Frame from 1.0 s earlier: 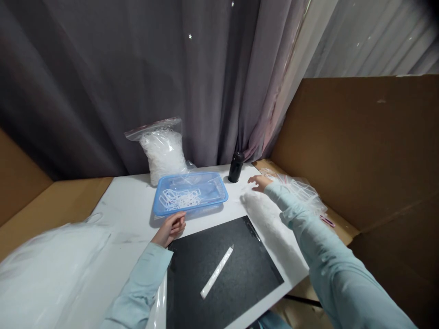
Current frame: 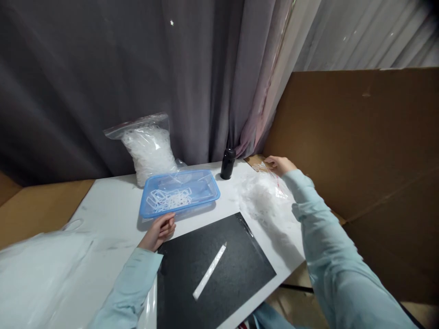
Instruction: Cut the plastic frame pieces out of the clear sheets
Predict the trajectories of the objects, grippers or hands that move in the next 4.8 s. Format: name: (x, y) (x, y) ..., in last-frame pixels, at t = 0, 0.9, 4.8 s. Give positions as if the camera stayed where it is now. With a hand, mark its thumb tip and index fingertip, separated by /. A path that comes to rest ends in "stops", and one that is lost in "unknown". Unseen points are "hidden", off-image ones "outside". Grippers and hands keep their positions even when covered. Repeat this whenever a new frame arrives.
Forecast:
left hand: (173, 211)/(170, 223) (175, 212)/(169, 226) (12, 303)/outside
right hand: (264, 165)/(265, 162) (275, 233)/(278, 230) outside

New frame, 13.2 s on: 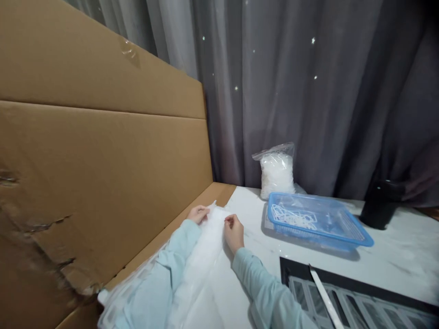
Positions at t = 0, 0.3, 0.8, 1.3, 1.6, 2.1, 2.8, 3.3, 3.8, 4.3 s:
stack of clear plastic sheets: (189, 272) (191, 274) (197, 270) (199, 270) stops
left hand: (211, 208)/(209, 208) (210, 205)/(208, 204) (212, 208)/(210, 208) (211, 207)/(209, 206) (213, 209)/(211, 209) (212, 209)/(210, 207) (213, 212)/(210, 210) (214, 211)/(211, 208) (216, 212)/(215, 208) (219, 216)/(217, 213)
right hand: (221, 215)/(222, 216) (219, 221)/(218, 220) (212, 228)/(208, 219) (219, 224)/(218, 215) (212, 229)/(212, 214) (219, 219)/(220, 215) (219, 227)/(219, 210) (221, 226)/(220, 208) (225, 218)/(226, 210) (228, 214)/(230, 212)

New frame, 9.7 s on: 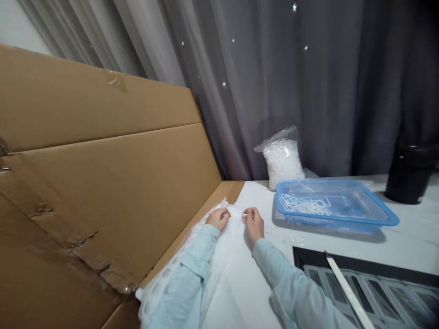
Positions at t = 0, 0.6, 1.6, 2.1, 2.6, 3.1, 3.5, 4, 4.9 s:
left hand: (232, 214)/(230, 212) (234, 218)/(232, 215) (235, 218)/(233, 216) (228, 212)/(226, 208) (228, 212)/(227, 207) (235, 219)/(232, 215) (231, 216)/(229, 210) (232, 214)/(230, 210) (227, 212)/(225, 205)
right hand: (245, 207)/(244, 209) (245, 206)/(245, 208) (240, 207)/(237, 209) (241, 208)/(241, 209) (237, 213)/(239, 213) (239, 209)/(239, 210) (239, 212)/(239, 212) stops

